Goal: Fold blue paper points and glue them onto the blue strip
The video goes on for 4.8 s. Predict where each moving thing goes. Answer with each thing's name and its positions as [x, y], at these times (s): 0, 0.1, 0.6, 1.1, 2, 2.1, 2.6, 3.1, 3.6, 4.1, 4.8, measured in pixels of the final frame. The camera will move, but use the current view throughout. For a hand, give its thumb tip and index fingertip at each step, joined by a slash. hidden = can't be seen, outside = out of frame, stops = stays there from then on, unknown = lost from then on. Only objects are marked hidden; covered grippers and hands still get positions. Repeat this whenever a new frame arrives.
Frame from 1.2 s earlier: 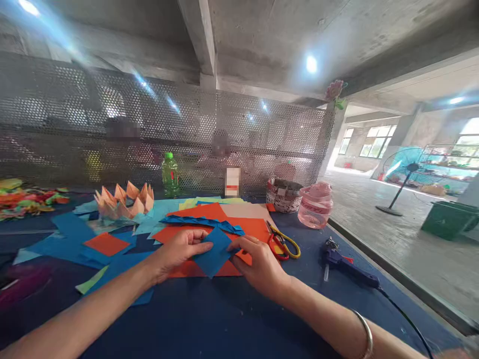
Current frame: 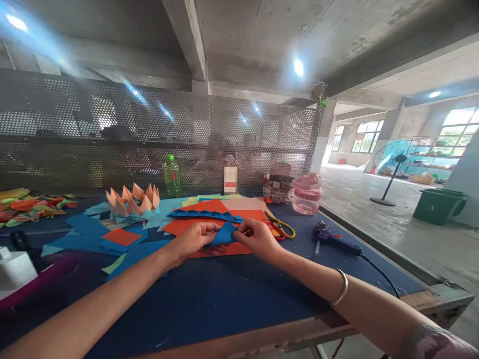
small blue paper square: [224, 234] [224, 233] [228, 232] [227, 232] [225, 225] [225, 224] [229, 226] [227, 229] [227, 231] stops
left hand: [228, 235]/[229, 236] [228, 233]/[229, 237] [230, 240]/[228, 237] [228, 230]/[228, 236] [225, 232]/[225, 226] [225, 231]/[225, 227] [225, 233]/[230, 223] [227, 230]/[229, 225] [228, 231]/[230, 229] [229, 232]/[231, 229] [233, 242]/[230, 236]

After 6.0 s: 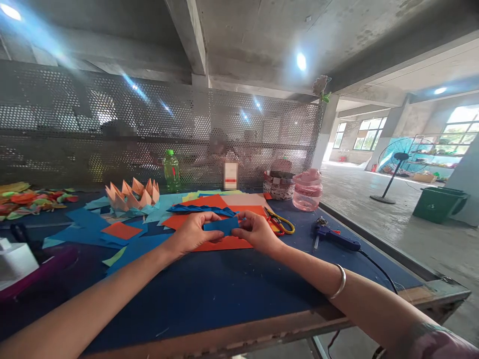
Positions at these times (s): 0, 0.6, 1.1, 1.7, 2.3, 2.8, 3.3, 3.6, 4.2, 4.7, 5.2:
small blue paper square: [223, 226] [224, 227] [224, 229] [224, 227] [227, 227] [228, 224] [228, 223] [230, 219] [227, 218] stops
left hand: [228, 234]/[225, 225] [228, 236]/[226, 227] [227, 239]/[227, 230] [223, 238]/[222, 227] [223, 237]/[220, 227] [227, 238]/[228, 228] [228, 233]/[221, 238] [226, 230]/[214, 235] [222, 228]/[210, 232] [222, 227]/[207, 231] [215, 215]/[217, 214]
right hand: [231, 233]/[233, 223] [228, 235]/[230, 221] [229, 237]/[231, 222] [231, 234]/[233, 220] [233, 232]/[235, 220] [233, 230]/[236, 219] [232, 230]/[235, 218] [235, 227]/[237, 216] [237, 225]/[239, 213] [240, 222]/[242, 214] [241, 222]/[240, 213]

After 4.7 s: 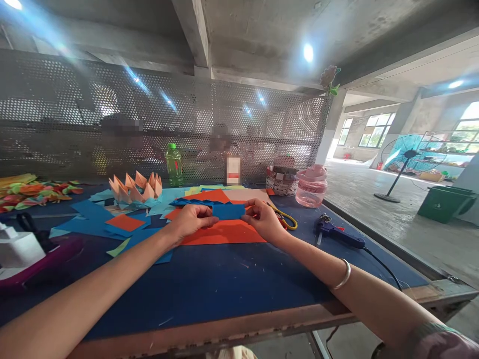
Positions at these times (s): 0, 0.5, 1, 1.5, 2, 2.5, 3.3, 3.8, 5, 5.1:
small blue paper square: [228, 211] [229, 211] [224, 221] [225, 215] [230, 215] [228, 213] [231, 214] [231, 216] [231, 212] [230, 212]
left hand: [225, 221]/[209, 225] [217, 209]/[219, 208] [226, 231]/[233, 224] [227, 225]/[231, 213] [227, 229]/[234, 211] [232, 227]/[236, 215] [231, 227]/[233, 216] [233, 228]/[234, 222] [232, 226]/[225, 224] [232, 226]/[225, 223]
right hand: [242, 217]/[244, 208] [244, 216]/[243, 208] [239, 225]/[232, 208] [231, 231]/[231, 231] [236, 225]/[238, 227] [235, 226]/[239, 230] [232, 227]/[240, 208] stops

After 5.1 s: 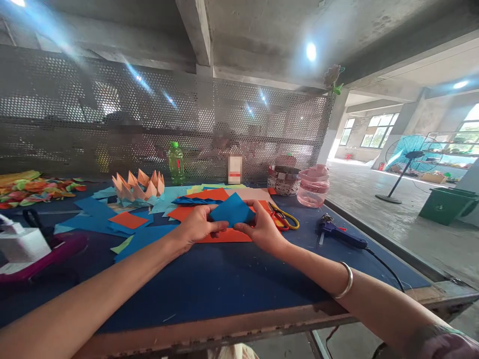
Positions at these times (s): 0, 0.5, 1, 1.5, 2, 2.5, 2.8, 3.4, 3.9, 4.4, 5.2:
small blue paper square: [233, 210] [232, 206] [245, 203] [237, 206] [231, 207] [232, 208] stops
left hand: [235, 224]/[227, 221] [233, 220]/[227, 220] [234, 225]/[234, 203] [227, 220]/[239, 219] [234, 220]/[231, 222] [233, 225]/[233, 225] [234, 223]/[232, 224] [234, 223]/[226, 219] [233, 222]/[226, 218] [235, 223]/[228, 220] [236, 220]/[223, 194]
right hand: [235, 226]/[241, 207] [236, 219]/[243, 204] [241, 212]/[242, 213] [238, 215]/[239, 217] [234, 222]/[234, 220] [235, 225]/[237, 222] [232, 228]/[233, 221] [229, 231]/[233, 221] stops

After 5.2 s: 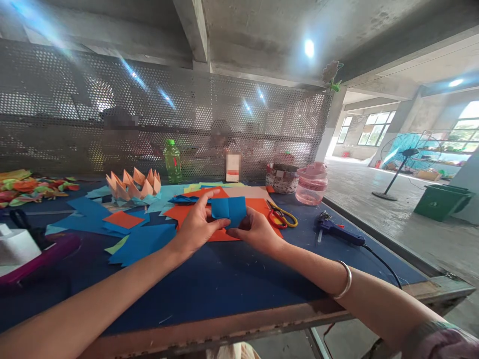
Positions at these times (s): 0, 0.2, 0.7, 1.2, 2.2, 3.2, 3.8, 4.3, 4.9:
left hand: [233, 219]/[221, 193] [232, 219]/[218, 191] [230, 211]/[231, 203] [234, 219]/[231, 220] [232, 218]/[232, 217] [219, 207]/[221, 207] [226, 218]/[228, 208] [233, 220]/[232, 211] [234, 219]/[233, 211]
right hand: [226, 233]/[230, 219] [226, 233]/[231, 219] [228, 232]/[233, 219] [229, 230]/[234, 218] [233, 217]/[235, 207] [235, 225]/[227, 214] [230, 229]/[225, 223] [231, 221]/[238, 223] [233, 221]/[239, 211]

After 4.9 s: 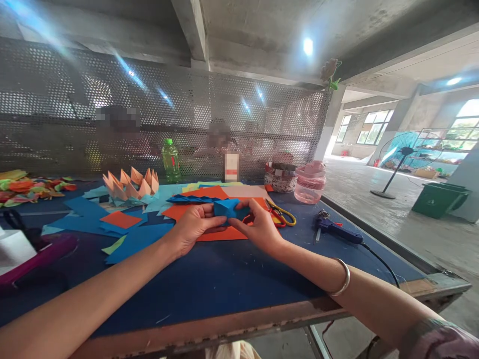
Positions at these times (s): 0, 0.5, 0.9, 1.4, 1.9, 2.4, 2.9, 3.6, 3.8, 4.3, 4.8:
left hand: [232, 218]/[231, 210] [228, 214]/[226, 208] [229, 215]/[227, 208] [229, 215]/[227, 208] [231, 216]/[229, 207] [231, 220]/[231, 212] [232, 221]/[229, 214] [231, 224]/[225, 216] [230, 223]/[226, 216] [229, 220]/[223, 211] [227, 218]/[221, 207]

